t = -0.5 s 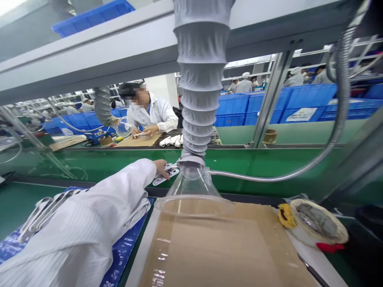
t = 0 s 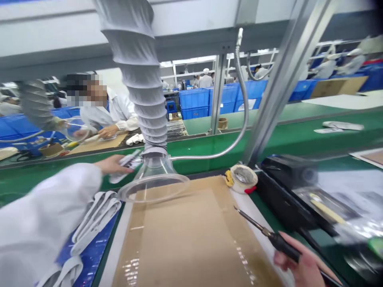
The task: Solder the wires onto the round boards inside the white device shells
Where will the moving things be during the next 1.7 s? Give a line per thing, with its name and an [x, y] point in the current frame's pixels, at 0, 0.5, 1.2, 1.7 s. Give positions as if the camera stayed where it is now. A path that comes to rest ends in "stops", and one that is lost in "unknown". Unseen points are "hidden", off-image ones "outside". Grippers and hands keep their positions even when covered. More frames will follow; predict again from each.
black soldering iron: hidden [278, 248] [297, 266] hidden
bunch of white device shells with circuit boards: hidden outside [215, 246] [201, 240]

